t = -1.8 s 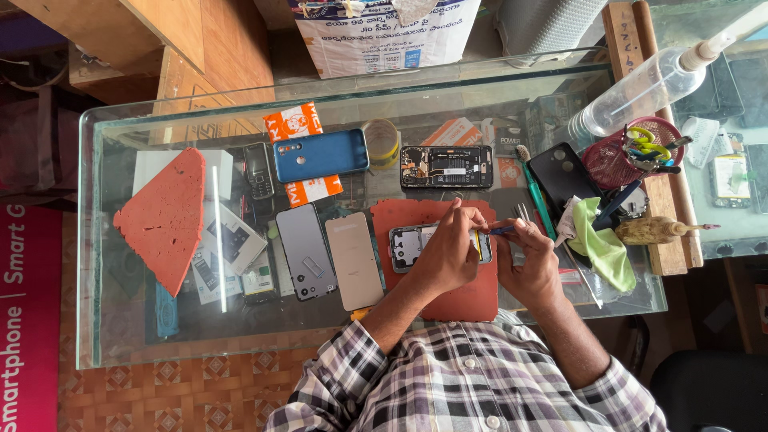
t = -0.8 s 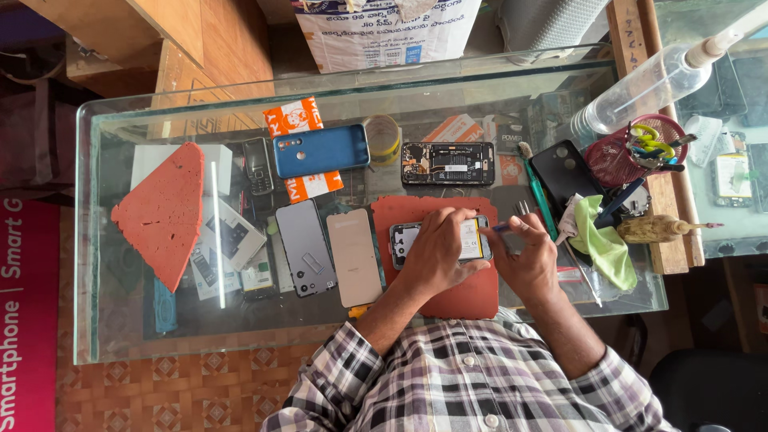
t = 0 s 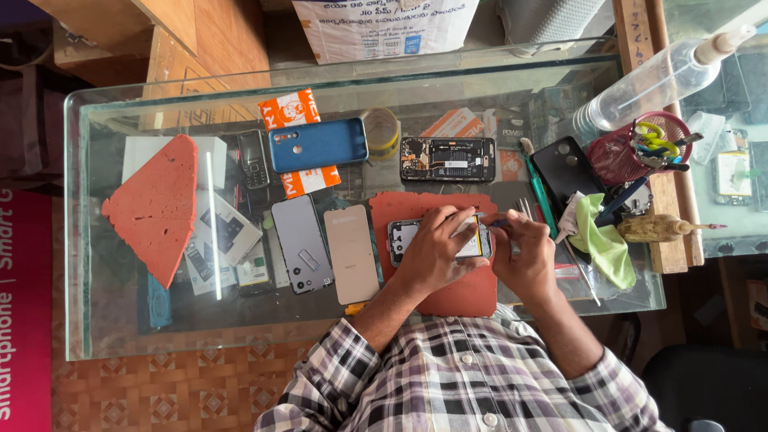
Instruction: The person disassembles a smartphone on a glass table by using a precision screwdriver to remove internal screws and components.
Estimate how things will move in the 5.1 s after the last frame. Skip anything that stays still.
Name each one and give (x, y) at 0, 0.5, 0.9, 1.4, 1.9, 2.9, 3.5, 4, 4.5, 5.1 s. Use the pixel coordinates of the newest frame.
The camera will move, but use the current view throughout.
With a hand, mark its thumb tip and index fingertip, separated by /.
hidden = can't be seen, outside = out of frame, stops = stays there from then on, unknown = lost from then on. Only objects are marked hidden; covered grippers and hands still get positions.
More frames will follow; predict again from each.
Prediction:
blue precision screwdriver: (500, 223) (501, 224) (500, 228) (511, 225) (513, 225) (514, 226) (513, 225) (512, 225) (513, 229) (538, 247)
left hand: (487, 268)/(472, 228) (484, 266)/(473, 228) (484, 267)/(472, 228) (470, 260)/(462, 231) (259, 286)/(254, 284) (275, 293)/(268, 292) (300, 279)/(302, 278) (433, 274)/(427, 271) (432, 280)/(426, 279) (434, 279)/(429, 273)
right hand: (493, 228)/(515, 214) (489, 222)/(519, 212) (489, 226)/(519, 220) (495, 224)/(528, 215) (499, 231)/(530, 223) (500, 230)/(532, 222) (497, 230)/(529, 221) (498, 231)/(528, 223) (501, 235)/(533, 225) (523, 255)/(572, 248)

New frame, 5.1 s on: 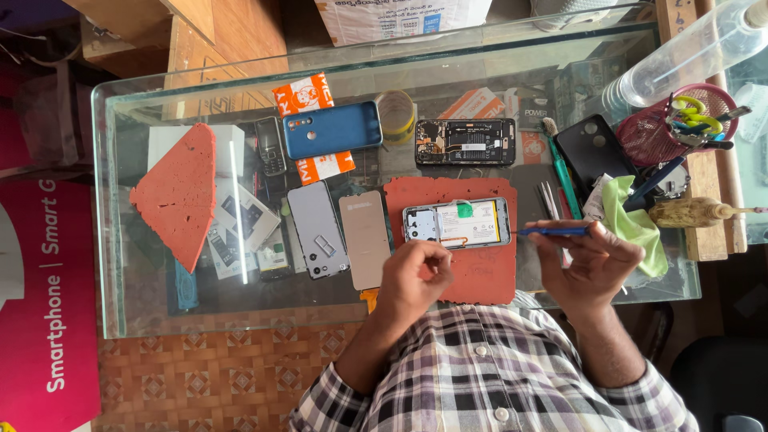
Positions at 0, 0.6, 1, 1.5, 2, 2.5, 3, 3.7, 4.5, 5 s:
blue precision screwdriver: (557, 230) (511, 262) (499, 257) (518, 207) (513, 208) (508, 203) (509, 200) (508, 205) (511, 205) (529, 202)
left hand: (449, 264)/(444, 258) (468, 261)/(441, 244) (475, 253)/(448, 238) (485, 224)/(483, 195) (481, 225)/(480, 199) (502, 255)/(480, 198) (501, 251)/(477, 199) (500, 251)/(476, 200) (496, 244)/(479, 199) (431, 268)/(428, 266)
right hand: (541, 239)/(593, 230) (500, 271)/(546, 249) (496, 263)/(518, 254) (518, 214)/(538, 199) (516, 213)/(535, 204) (500, 204)/(525, 193) (502, 212)/(524, 193) (506, 214)/(527, 201) (505, 203)/(528, 193) (512, 205)/(546, 193)

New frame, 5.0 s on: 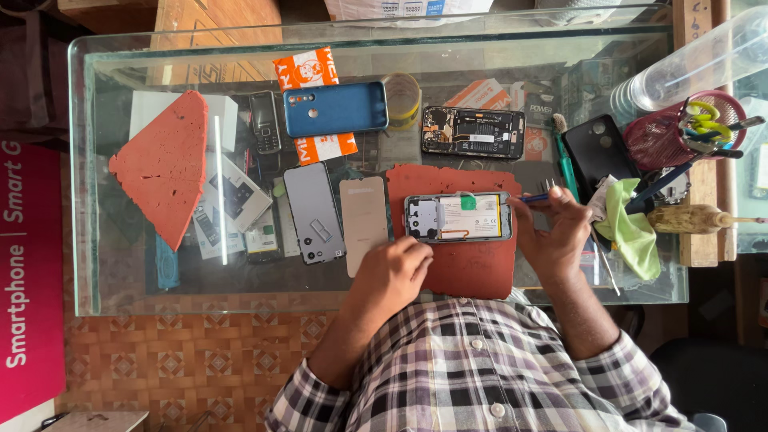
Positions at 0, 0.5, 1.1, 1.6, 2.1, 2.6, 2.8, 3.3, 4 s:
blue precision screwdriver: (535, 198) (530, 202) (562, 209) (528, 273) (518, 271) (518, 255) (531, 216) (487, 209) (422, 208)
left hand: (430, 259)/(427, 256) (447, 267)/(450, 256) (467, 272)/(455, 269) (469, 268)/(447, 249) (471, 269)/(449, 250) (492, 252)/(473, 226) (502, 231)/(487, 197) (450, 233)/(447, 200) (405, 238)/(389, 205)
right hand: (517, 200)/(555, 190) (520, 211)/(551, 200) (547, 214)/(592, 210) (505, 285)/(557, 262) (503, 280)/(557, 263) (515, 261)/(540, 246) (530, 224)/(557, 209) (489, 218)/(511, 199) (430, 214)/(432, 198)

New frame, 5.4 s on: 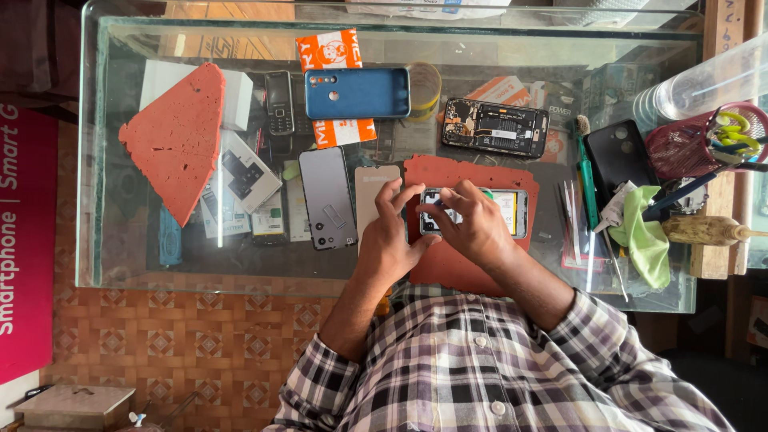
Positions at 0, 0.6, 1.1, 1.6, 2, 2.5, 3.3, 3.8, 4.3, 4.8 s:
blue precision screwdriver: (440, 203) (440, 199) (447, 196) (448, 195) (446, 197) (450, 289) (445, 290) (441, 291) (434, 256) (427, 222)
left hand: (440, 239)/(400, 183) (440, 237)/(400, 183) (320, 261)/(313, 260) (314, 269)/(308, 269) (324, 265)/(318, 264) (416, 269)/(402, 257) (422, 276)/(399, 262) (420, 278)/(399, 263) (420, 282)/(402, 264) (426, 226)/(402, 211)
right hand: (421, 210)/(445, 183) (424, 207)/(450, 183) (441, 207)/(458, 183) (442, 202)/(459, 181) (441, 203)/(455, 186) (438, 296)/(469, 296) (440, 298)/(454, 295) (442, 299)/(445, 298) (435, 306)/(431, 298) (440, 230)/(444, 215)

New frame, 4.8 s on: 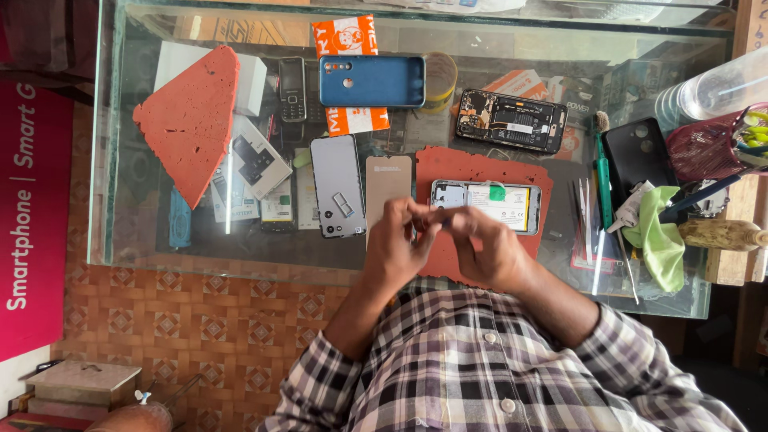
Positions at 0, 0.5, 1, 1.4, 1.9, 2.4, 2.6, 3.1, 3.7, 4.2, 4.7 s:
blue precision screwdriver: (439, 217) (445, 180) (441, 181) (438, 182) (436, 182) (435, 182) hidden hidden hidden (472, 172) (463, 186)
grey phone back panel: (337, 186) (337, 186) (337, 186) (337, 186) (337, 186) (337, 186) (337, 186) (336, 184) (303, 176) stops
left hand: (438, 222)/(414, 206) (426, 206)/(416, 178) (425, 208)/(414, 178) (447, 226)/(420, 176) (449, 230)/(422, 179) (446, 231)/(420, 179) (448, 228)/(416, 177) (337, 210)/(342, 191) (364, 212)/(369, 195) (450, 235)/(417, 178) (458, 242)/(425, 185)
right hand: (452, 226)/(458, 210) (446, 187)/(456, 166) (444, 189)/(452, 174) (436, 183)/(448, 167) (426, 187)/(440, 168) (434, 186)/(441, 172) (434, 184)/(439, 170) (431, 184)/(433, 167) (433, 178)/(443, 165) (465, 183)/(489, 155) (463, 194)/(484, 172)

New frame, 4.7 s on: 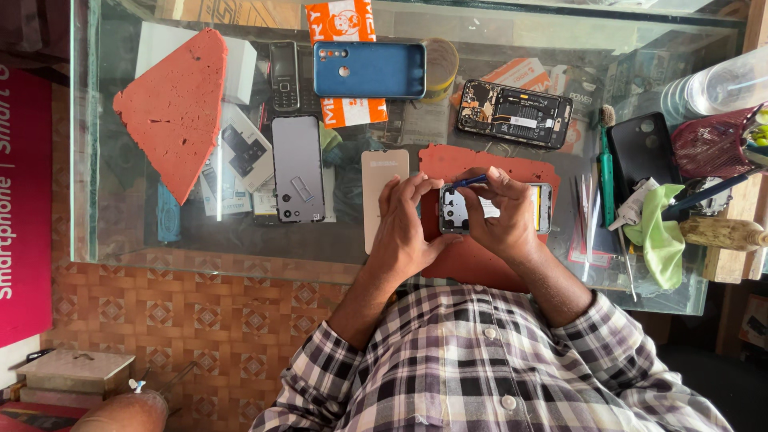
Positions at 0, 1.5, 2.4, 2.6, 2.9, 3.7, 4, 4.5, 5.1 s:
blue precision screwdriver: (467, 182) (446, 183) (448, 180) (456, 177) (450, 181) (447, 181) stops
right hand: (466, 191)/(490, 169) (446, 189)/(464, 167) (437, 195)/(463, 166) (444, 181)/(467, 161) (444, 191)/(464, 172) (445, 188)/(461, 169) (438, 191)/(464, 177) stops

